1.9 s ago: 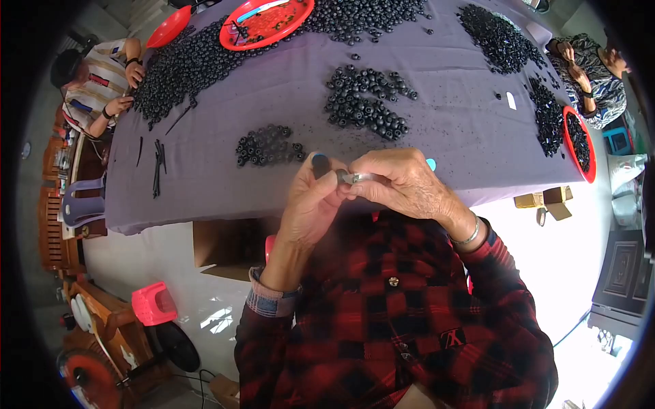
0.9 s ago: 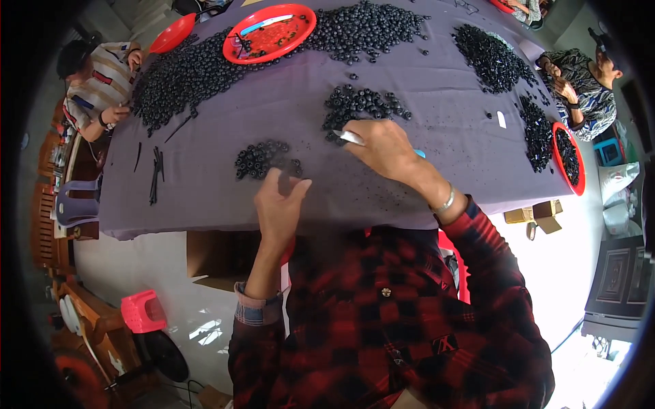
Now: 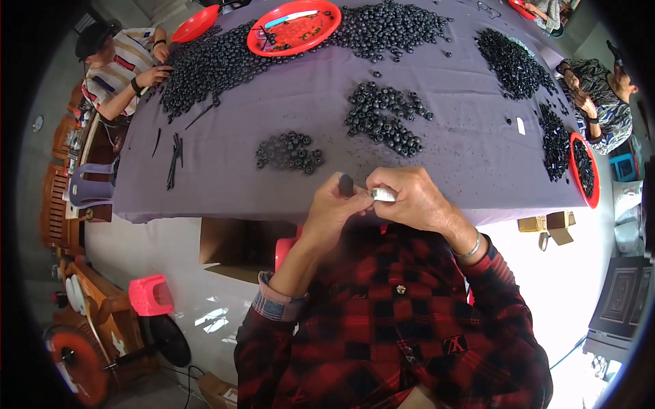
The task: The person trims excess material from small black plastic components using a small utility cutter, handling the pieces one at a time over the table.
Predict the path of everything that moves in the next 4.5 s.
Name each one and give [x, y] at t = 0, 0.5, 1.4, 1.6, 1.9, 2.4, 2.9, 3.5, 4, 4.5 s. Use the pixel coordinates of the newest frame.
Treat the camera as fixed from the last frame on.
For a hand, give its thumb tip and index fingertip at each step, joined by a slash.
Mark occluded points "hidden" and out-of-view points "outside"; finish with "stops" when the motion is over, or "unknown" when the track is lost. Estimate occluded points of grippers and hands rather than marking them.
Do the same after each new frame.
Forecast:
utility cutter with blue and white handle: [386, 195] [396, 185] [380, 193] [381, 194] [379, 193] [393, 188] [363, 126] [370, 133] [390, 177] [398, 178]
small round black plastic piece: hidden [370, 195] [356, 187] [357, 187] [358, 189] [366, 195] hidden hidden hidden hidden
small round black plastic piece: hidden hidden hidden hidden hidden hidden hidden [356, 140] [366, 185] [368, 194]
left hand: [368, 197]/[357, 191] [365, 195]/[355, 184] [347, 185]/[343, 179] [348, 185]/[346, 180] [352, 189]/[347, 181] [363, 189]/[358, 183] [318, 169]/[301, 174] [317, 147]/[301, 150] [360, 180]/[353, 177] [363, 192]/[361, 184]
right hand: [377, 197]/[375, 188] [369, 207]/[370, 195] [366, 202]/[370, 191] [366, 202]/[375, 195] [368, 202]/[370, 196] [368, 200]/[365, 189] [362, 131]/[363, 125] [366, 142]/[366, 133] [374, 191]/[374, 179] [369, 200]/[374, 196]

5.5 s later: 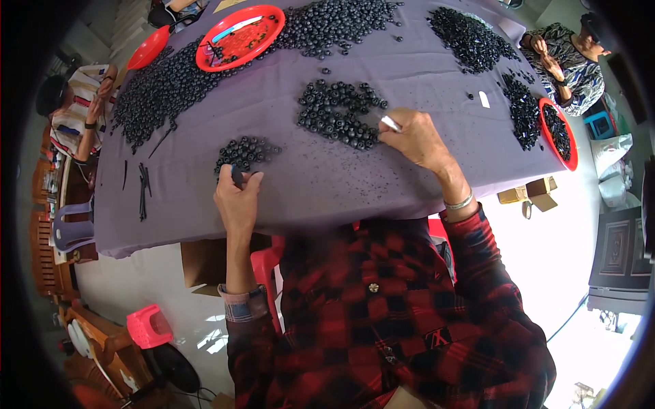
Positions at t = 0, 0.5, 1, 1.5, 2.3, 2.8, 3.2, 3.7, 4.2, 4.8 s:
utility cutter with blue and white handle: [392, 124] [372, 139] [349, 190] [353, 191] [347, 188] [358, 168] [346, 195] [338, 189] [352, 195] [357, 146]
small round black plastic piece: hidden hidden hidden hidden hidden [317, 180] [318, 191] [324, 191] [331, 200] hidden
left hand: [258, 174]/[243, 181] [293, 176]/[282, 181] [337, 196]/[330, 188] [327, 195]/[328, 187] [325, 207]/[331, 185] [309, 182]/[309, 169] [310, 189]/[303, 183] [318, 192]/[309, 181] [326, 197]/[321, 190] [271, 171]/[258, 179]
right hand: [384, 134]/[388, 129] [369, 150]/[371, 137] [346, 206]/[349, 192] [340, 209]/[344, 193] [333, 216]/[331, 215] [354, 177]/[348, 173] [335, 209]/[341, 198] [337, 188]/[341, 182] [331, 209]/[330, 198] [352, 153]/[362, 144]

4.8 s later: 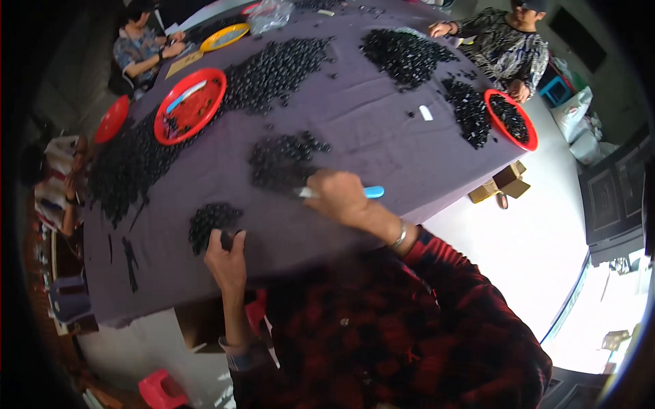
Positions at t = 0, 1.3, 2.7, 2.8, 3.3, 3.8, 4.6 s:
utility cutter with blue and white handle: [312, 192] [295, 243] [305, 214] [298, 235] [306, 240] [305, 207] [337, 177]
left hand: [240, 231]/[229, 240] [281, 248]/[284, 229] [279, 244]/[276, 241] [275, 246]/[273, 243] [273, 247]/[271, 244] [276, 248]/[270, 244] [236, 240]/[229, 244]
right hand: [308, 200]/[316, 189] [290, 259]/[290, 249] [298, 229]/[298, 228] [296, 243]/[299, 239] [297, 255]/[300, 246] [304, 215]/[309, 216] [334, 184]/[340, 175]

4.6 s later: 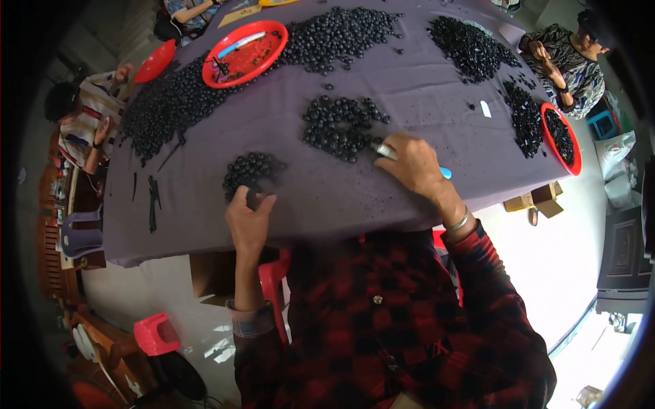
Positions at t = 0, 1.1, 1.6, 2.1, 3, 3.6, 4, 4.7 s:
utility cutter with blue and white handle: [388, 151] [362, 213] [369, 194] [388, 166] [382, 169] [367, 200] [363, 186] [355, 212]
small round black plastic piece: hidden hidden [347, 220] [330, 212] hidden hidden hidden hidden
small round black plastic piece: hidden hidden hidden hidden [360, 175] [344, 215] [344, 215] [331, 210]
left hand: [271, 197]/[262, 200] [340, 214]/[330, 210] [344, 217]/[336, 209] [325, 211]/[317, 205] [323, 193]/[313, 193] [338, 211]/[335, 204] [338, 211]/[335, 204] [321, 208]/[317, 203]
right hand: [384, 158]/[391, 150] [345, 225]/[346, 212] [348, 217]/[348, 219] [384, 173]/[390, 170] [376, 178]/[366, 169] [345, 228]/[346, 213] [345, 210]/[344, 212] [343, 223]/[343, 211]

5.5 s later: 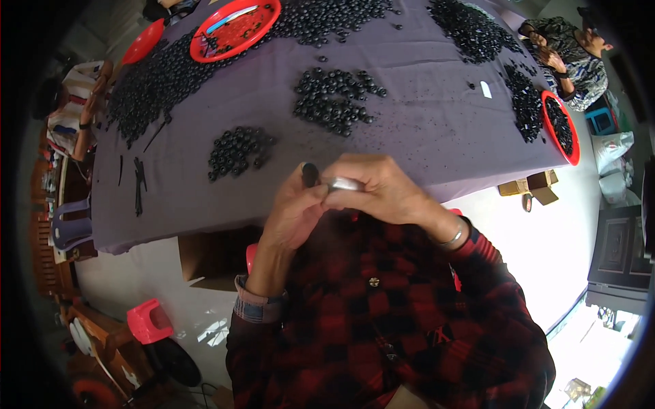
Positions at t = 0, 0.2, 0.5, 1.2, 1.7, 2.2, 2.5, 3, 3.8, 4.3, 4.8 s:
utility cutter with blue and white handle: [348, 185] [360, 167] [378, 114] [359, 179] [357, 180] [359, 184] [363, 159] [347, 189] [358, 140] [373, 151] [355, 131]
small round black plastic piece: hidden hidden hidden hidden hidden hidden [331, 184] [323, 184] [330, 187] [314, 189] hidden
left hand: [324, 185]/[321, 175] [319, 192]/[314, 185] [259, 165]/[248, 174] [332, 185]/[330, 180] [328, 189]/[325, 186] [333, 190]/[332, 181] [322, 182]/[321, 177] [312, 182]/[312, 180] [324, 185]/[323, 183] [309, 191]/[306, 184] [262, 157]/[253, 167]
right hand: [333, 197]/[335, 183] [346, 179]/[352, 176] [371, 122]/[379, 112] [334, 197]/[341, 185] [333, 202]/[338, 188] [335, 199]/[337, 189] [342, 176]/[338, 175] [335, 200]/[340, 187] [355, 152]/[361, 152] [364, 160]/[370, 156] [347, 142]/[357, 134]

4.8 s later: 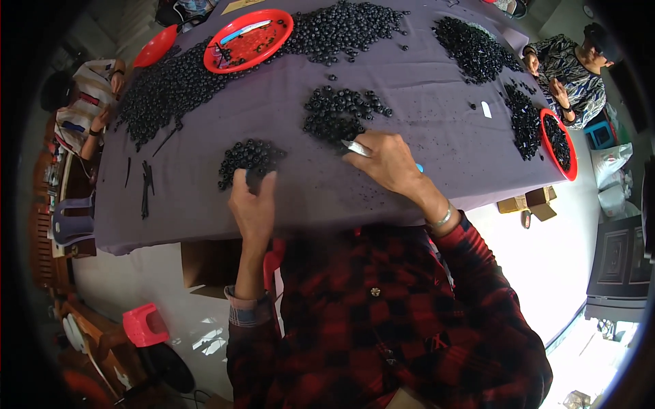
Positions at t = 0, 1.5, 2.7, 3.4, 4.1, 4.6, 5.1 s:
utility cutter with blue and white handle: [361, 149] [361, 185] [366, 173] [364, 197] [343, 202] [342, 208] [356, 202]
small round black plastic piece: [344, 150] [331, 196] [335, 197] [327, 197] [319, 197] [316, 202] [334, 197]
left hand: [272, 171]/[263, 180] [325, 195]/[319, 192] [330, 196]/[326, 194] [338, 209]/[340, 198] [316, 196]/[321, 187] [307, 201]/[316, 192] [323, 195]/[328, 191]
right hand: [353, 159]/[363, 153] [355, 195]/[353, 189] [359, 184]/[360, 177] [345, 203]/[345, 206] [334, 212]/[339, 200] [334, 219]/[343, 211] [344, 214]/[344, 201]

